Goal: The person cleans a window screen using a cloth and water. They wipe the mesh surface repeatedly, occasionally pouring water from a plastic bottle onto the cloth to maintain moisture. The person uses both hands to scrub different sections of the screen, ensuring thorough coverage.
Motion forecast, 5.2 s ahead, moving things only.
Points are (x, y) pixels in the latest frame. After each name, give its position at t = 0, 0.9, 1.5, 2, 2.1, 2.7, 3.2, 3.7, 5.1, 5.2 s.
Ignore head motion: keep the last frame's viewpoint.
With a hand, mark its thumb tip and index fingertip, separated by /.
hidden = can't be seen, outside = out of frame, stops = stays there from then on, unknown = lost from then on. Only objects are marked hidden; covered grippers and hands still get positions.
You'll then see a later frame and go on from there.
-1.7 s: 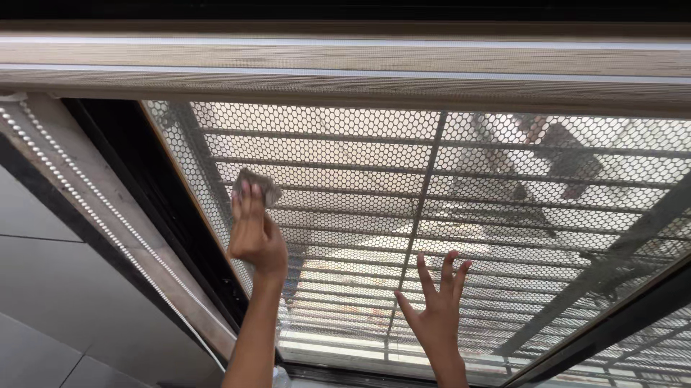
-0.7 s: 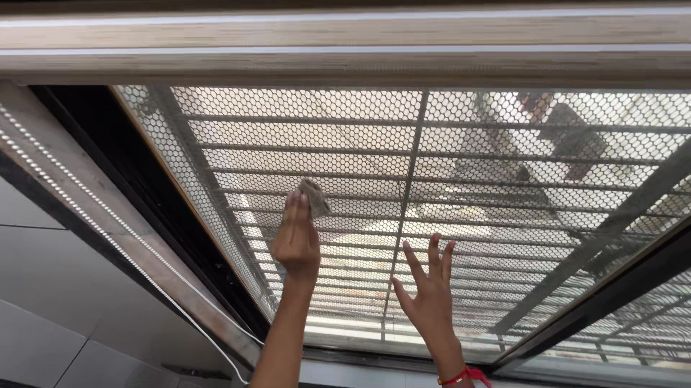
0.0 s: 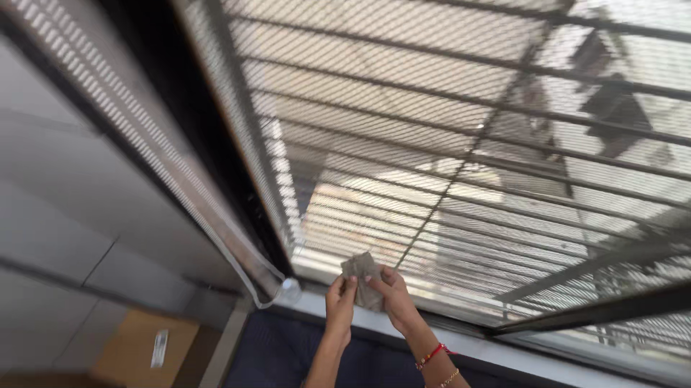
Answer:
grey cleaning cloth: (363, 280) (338, 272) (344, 288) (344, 291) stops
clear plastic water bottle: (288, 292) (290, 281) (291, 281) (291, 273) (292, 272) (297, 272) (297, 277) (292, 279) (292, 283) (291, 291)
left hand: (351, 278)/(354, 272) (304, 280)/(282, 272) (297, 280)/(293, 263) (303, 269)/(309, 250) (304, 270)/(310, 250) (305, 270)/(315, 251) (301, 271)/(313, 252) (299, 269)/(307, 251) (297, 275)/(304, 256) (295, 283)/(303, 263)
right hand: (372, 276)/(369, 267) (340, 266)/(338, 259) (355, 278)/(343, 269) (354, 281)/(343, 270) stops

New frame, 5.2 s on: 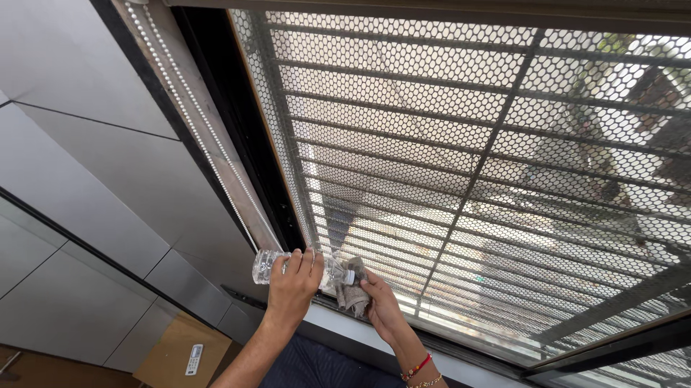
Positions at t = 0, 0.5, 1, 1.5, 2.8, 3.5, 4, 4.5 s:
grey cleaning cloth: (353, 291) (352, 291) (352, 282) (361, 285) (578, 196) (435, 186) (352, 179) (290, 169)
clear plastic water bottle: (301, 271) (306, 271) (294, 280) (312, 300) hidden hidden hidden hidden
left hand: (308, 269)/(316, 251) (312, 271)/(321, 252) (310, 283)/(290, 265) (322, 303)/(304, 292) (344, 274)/(339, 262) (356, 265)/(350, 253) (314, 254)/(305, 241) (309, 255)/(301, 244)
right hand: (363, 279)/(353, 267) (362, 279)/(352, 267) (363, 278)/(355, 266) (369, 283)/(367, 270) (512, 201)/(505, 191) (401, 201)/(394, 191) (360, 185)/(360, 178) (288, 163)/(296, 151)

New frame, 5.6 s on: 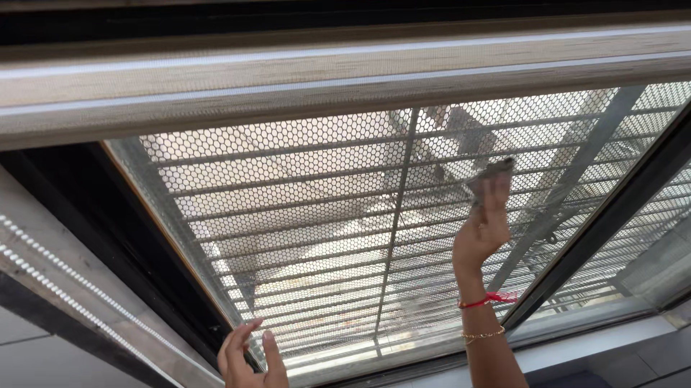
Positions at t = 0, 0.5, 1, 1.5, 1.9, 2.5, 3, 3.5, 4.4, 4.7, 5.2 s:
grey cleaning cloth: (491, 180) (492, 163) (520, 163) (528, 155) (516, 191) (583, 142) (608, 134) (598, 142) (546, 177) (497, 209) (494, 186)
left hand: (277, 333)/(265, 322) (335, 284)/(316, 263) (403, 252)/(396, 223) (419, 254)/(415, 214) (419, 257)/(412, 214) (419, 259)/(409, 216) (418, 258)/(408, 215) (416, 258)/(406, 214) (418, 253)/(408, 211) stops
right hand: (463, 210)/(464, 195) (476, 194)/(476, 177) (512, 193)/(508, 188) (523, 188)/(519, 174) (520, 194)/(513, 185) (580, 162)/(571, 154) (598, 150)/(593, 143) (587, 155)/(581, 149) (555, 191)/(547, 179) (502, 208)/(501, 197) (513, 190)/(496, 189)

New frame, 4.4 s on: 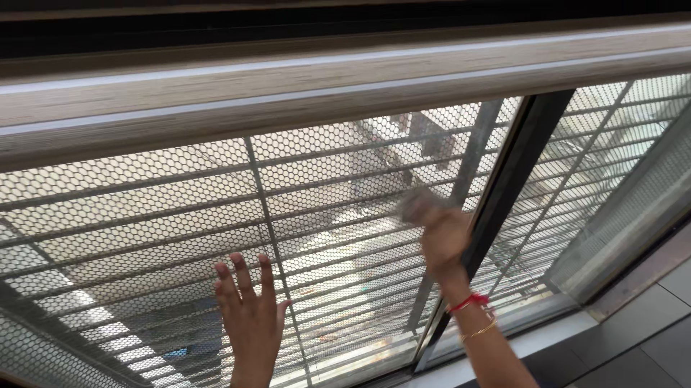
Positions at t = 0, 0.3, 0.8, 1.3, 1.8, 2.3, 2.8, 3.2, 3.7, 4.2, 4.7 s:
grey cleaning cloth: (423, 207) (363, 249) (360, 222) (381, 200) (399, 186) (419, 188) (423, 206) (388, 228) (280, 259) (241, 274) (191, 292)
left hand: (292, 299)/(263, 257) (294, 297)/(265, 257) (288, 296)/(262, 258) (289, 296)/(264, 260) (286, 299)/(261, 265) (287, 302)/(260, 265) (287, 301)/(262, 265) (286, 304)/(260, 264) (262, 326)/(218, 287) outside/(178, 370) (201, 313)/(189, 290)
right hand: (432, 223)/(425, 208) (369, 247)/(365, 236) (380, 227)/(362, 227) (377, 221)/(374, 213) (391, 208)/(393, 197) (397, 210)/(396, 208) (410, 221)/(410, 205) (383, 244)/(382, 240) (302, 266)/(297, 256) (259, 287)/(251, 268) (239, 315)/(225, 282)

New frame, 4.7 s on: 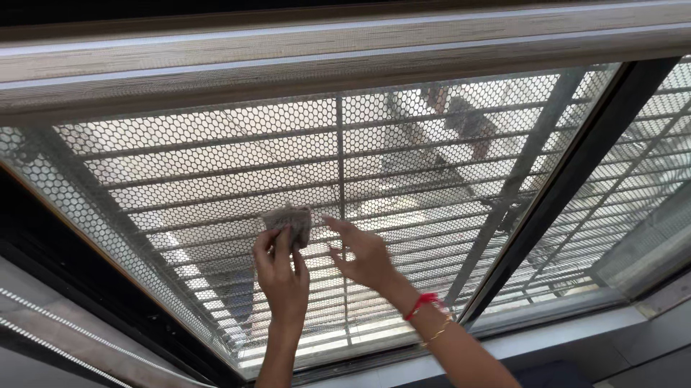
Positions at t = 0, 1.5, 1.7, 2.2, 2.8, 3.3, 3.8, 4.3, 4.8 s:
grey cleaning cloth: (288, 225) (235, 195) (195, 178) (158, 205) (179, 220) (223, 236) (158, 262) (186, 239) (174, 235)
left hand: (295, 245)/(288, 223) (228, 196)/(222, 185) (207, 186)/(208, 176) (166, 215)/(166, 199) (183, 234)/(182, 223) (204, 243)/(201, 228) (156, 265)/(151, 249) (200, 252)/(186, 237) (220, 257)/(215, 243)
right hand: (329, 248)/(325, 216) (361, 226)/(356, 216) (362, 224)/(356, 217) (362, 229)/(357, 220) (354, 234)/(355, 225) (354, 233)/(355, 224) (354, 235)/(356, 225) (356, 231)/(359, 224) (360, 227)/(357, 220)

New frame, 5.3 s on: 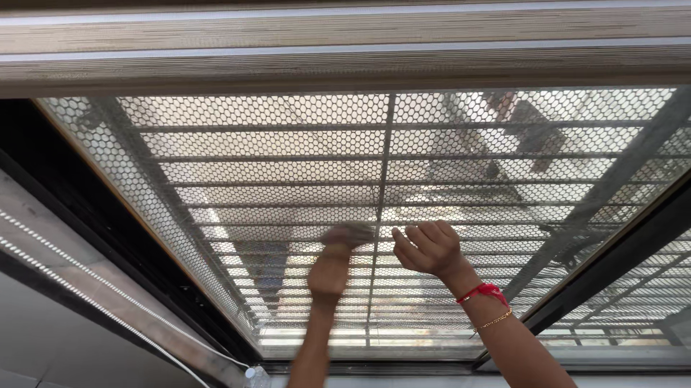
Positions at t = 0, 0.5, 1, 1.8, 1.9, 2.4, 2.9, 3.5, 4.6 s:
grey cleaning cloth: (348, 235) (318, 232) (244, 217) (381, 289) (388, 291) (373, 301) (383, 308) (377, 312) (394, 317)
left hand: (338, 247)/(336, 237) (323, 249)/(316, 235) (267, 237)/(261, 221) (372, 299)/(372, 291) (372, 301)/(376, 297) (354, 306)/(357, 300) (354, 311)/(354, 304) (367, 315)/(365, 303) (389, 313)/(384, 305)
right hand: (397, 237)/(397, 232) (400, 241)/(404, 240) (401, 244)/(405, 240) (408, 294)/(413, 281) (397, 311)/(409, 281) (397, 307)/(397, 301) (409, 312)/(409, 302) (390, 324)/(393, 309) (401, 321)/(399, 310)

